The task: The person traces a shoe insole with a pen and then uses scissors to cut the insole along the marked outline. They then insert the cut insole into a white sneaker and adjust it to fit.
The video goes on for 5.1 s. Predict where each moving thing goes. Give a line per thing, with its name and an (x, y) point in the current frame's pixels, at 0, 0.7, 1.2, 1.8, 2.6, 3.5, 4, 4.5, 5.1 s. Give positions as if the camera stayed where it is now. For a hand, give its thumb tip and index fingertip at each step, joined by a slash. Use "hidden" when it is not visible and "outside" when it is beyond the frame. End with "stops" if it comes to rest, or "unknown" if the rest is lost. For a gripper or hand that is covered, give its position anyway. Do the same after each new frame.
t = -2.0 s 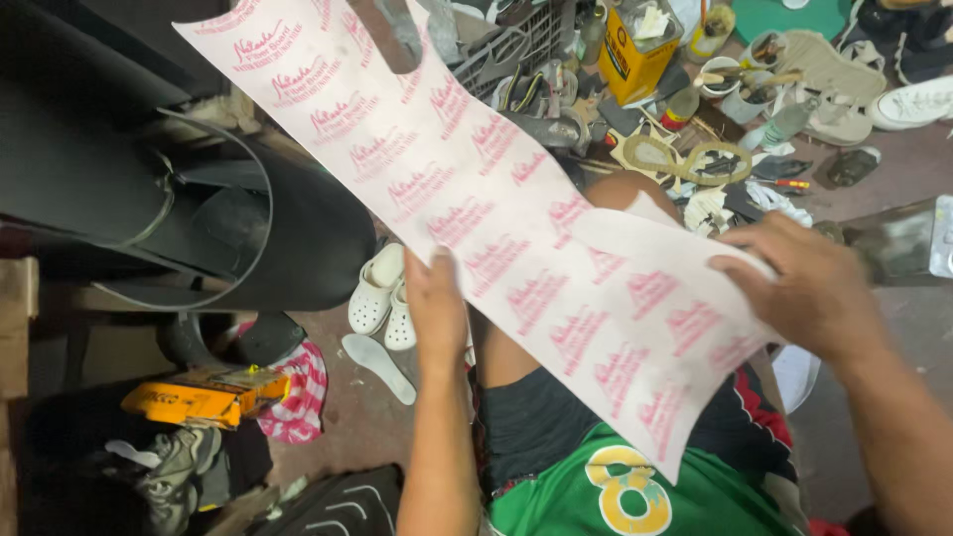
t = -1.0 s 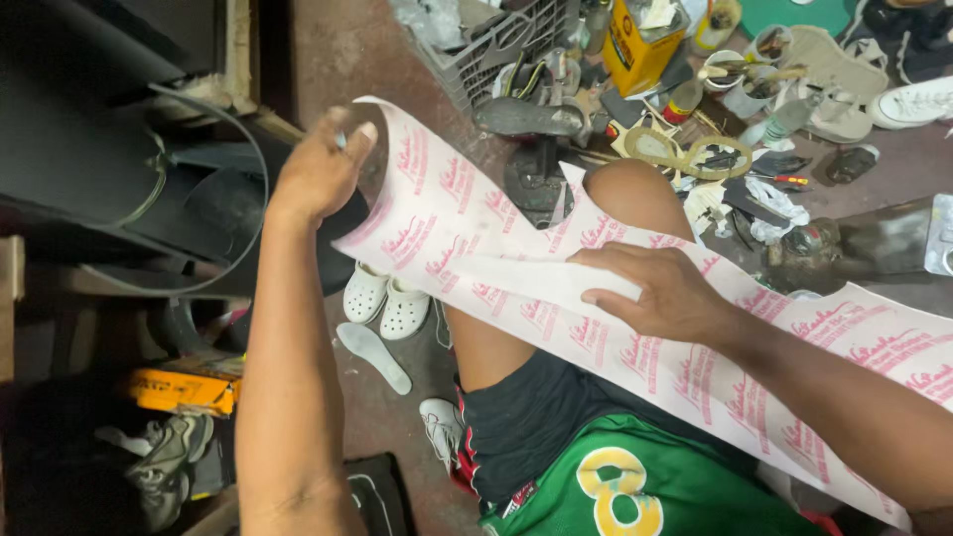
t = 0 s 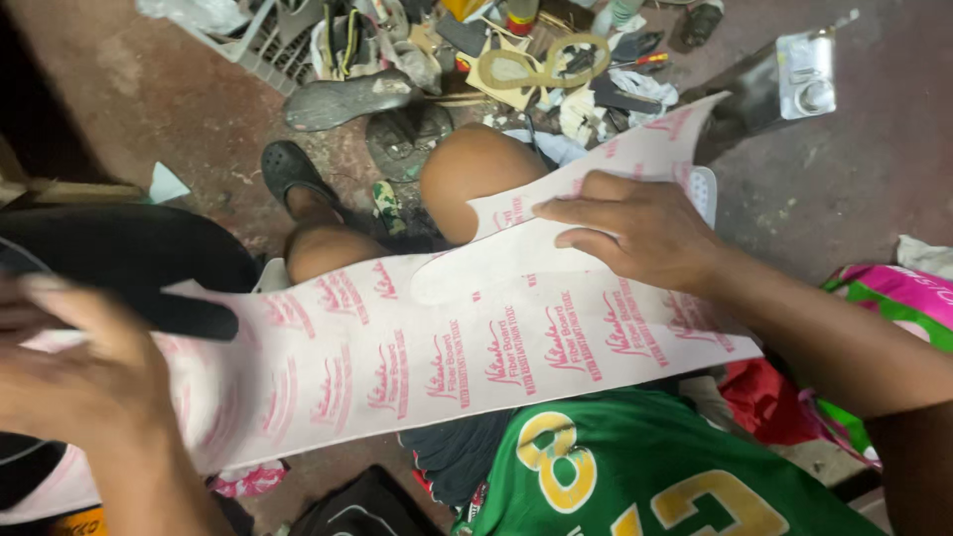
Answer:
pink-printed fiber board sheet: (410, 350) (473, 368) (480, 361) (477, 361) (472, 362) (433, 377) (468, 350) (433, 370) (440, 371)
white insole template: (514, 261) (568, 217) (564, 205) (562, 224) (542, 221) (537, 211) (547, 209) (811, 221) (461, 240)
right hand: (564, 249)/(543, 215) (640, 181)/(668, 149) (640, 158)/(654, 86) (659, 180)/(693, 157) (623, 161)/(627, 136) (629, 149)/(636, 127) (623, 180)/(663, 144) (795, 223)/(813, 165) (495, 281)/(476, 269)

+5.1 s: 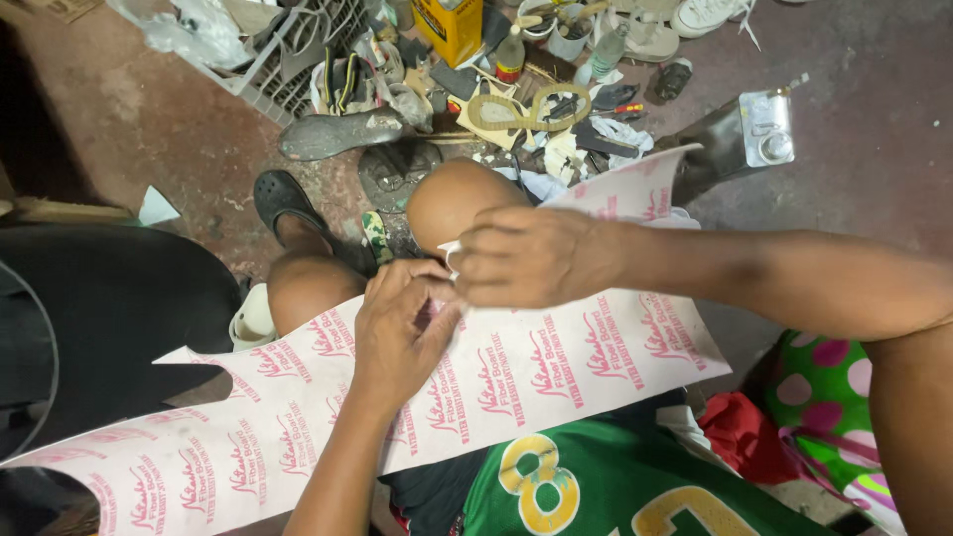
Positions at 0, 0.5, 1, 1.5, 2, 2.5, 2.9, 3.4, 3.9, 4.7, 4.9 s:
pink-printed fiber board sheet: (439, 380) (429, 380) (444, 376) (458, 370) (453, 365) (435, 370) (446, 371) (426, 366) (425, 370) stops
white insole template: (459, 253) (568, 251) (553, 254) (542, 230) (533, 224) (525, 223) (525, 220) (534, 205) (530, 203) (616, 220) (647, 226)
left hand: (457, 310)/(444, 296) (469, 302)/(435, 252) (482, 317)/(460, 271) (476, 319)/(451, 275) (469, 320)/(443, 272) (465, 311)/(431, 268) (463, 309)/(426, 270) (468, 298)/(426, 260) (466, 292)/(424, 255) (441, 295)/(425, 263) (429, 304)/(426, 267)
right hand: (491, 291)/(472, 280) (532, 310)/(493, 288) (596, 254)/(606, 239) (630, 164)/(650, 141) (610, 137)/(605, 98) (610, 129)/(607, 92) (597, 140)/(596, 96) (599, 122)/(596, 74) (595, 121)/(584, 74) unknown

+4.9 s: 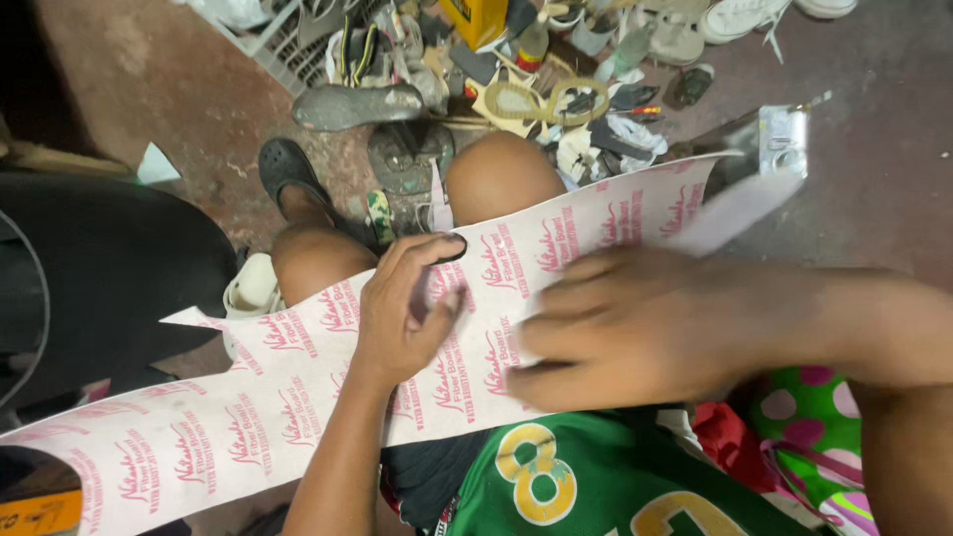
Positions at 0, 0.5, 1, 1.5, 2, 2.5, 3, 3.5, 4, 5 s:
pink-printed fiber board sheet: (432, 365) (433, 370) (448, 368) (448, 364) (455, 362) (452, 363) (454, 363) (429, 366) (425, 372) (444, 362)
white insole template: (700, 238) (565, 258) (541, 225) (540, 204) (547, 197) (541, 202) (539, 202) (533, 197) stops
left hand: (444, 291)/(445, 252) (454, 295)/(450, 273) (489, 310)/(461, 266) (482, 304)/(455, 262) (477, 310)/(450, 266) (474, 311)/(445, 266) (474, 307)/(445, 262) (471, 300)/(430, 253) (463, 300)/(435, 260) (463, 290)/(436, 259)
right hand: (602, 374)/(576, 353) (524, 334)/(490, 299) (575, 250)/(537, 224) (579, 227)/(557, 187) (579, 203)/(628, 113) (599, 169)/(640, 95) (600, 142)/(581, 116) (608, 136)/(593, 123) (607, 141)/(597, 137) (604, 143)/(598, 130)

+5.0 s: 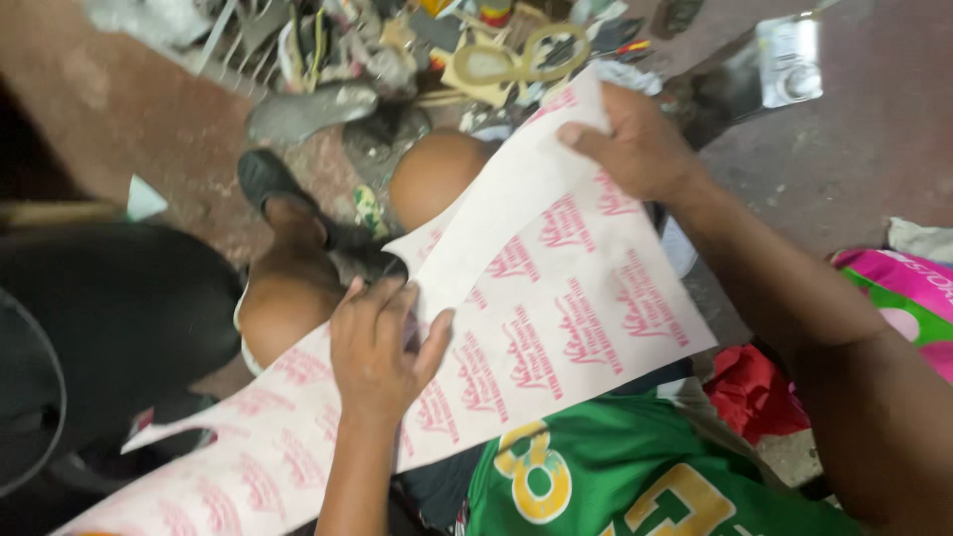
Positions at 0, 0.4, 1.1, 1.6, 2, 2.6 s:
white insole template: (499, 201) (501, 208) (502, 213) (492, 214) (486, 213) (479, 202)
left hand: (448, 311)/(412, 288) (447, 315)/(409, 290) (445, 319)/(408, 293) (444, 320)/(406, 295) (441, 321)/(401, 296) (438, 315)/(392, 285)
right hand: (564, 132)/(557, 118) (563, 150)/(569, 72) (559, 155)/(575, 123) (545, 148)/(537, 117) (536, 169)/(544, 80) (539, 156)/(531, 109)

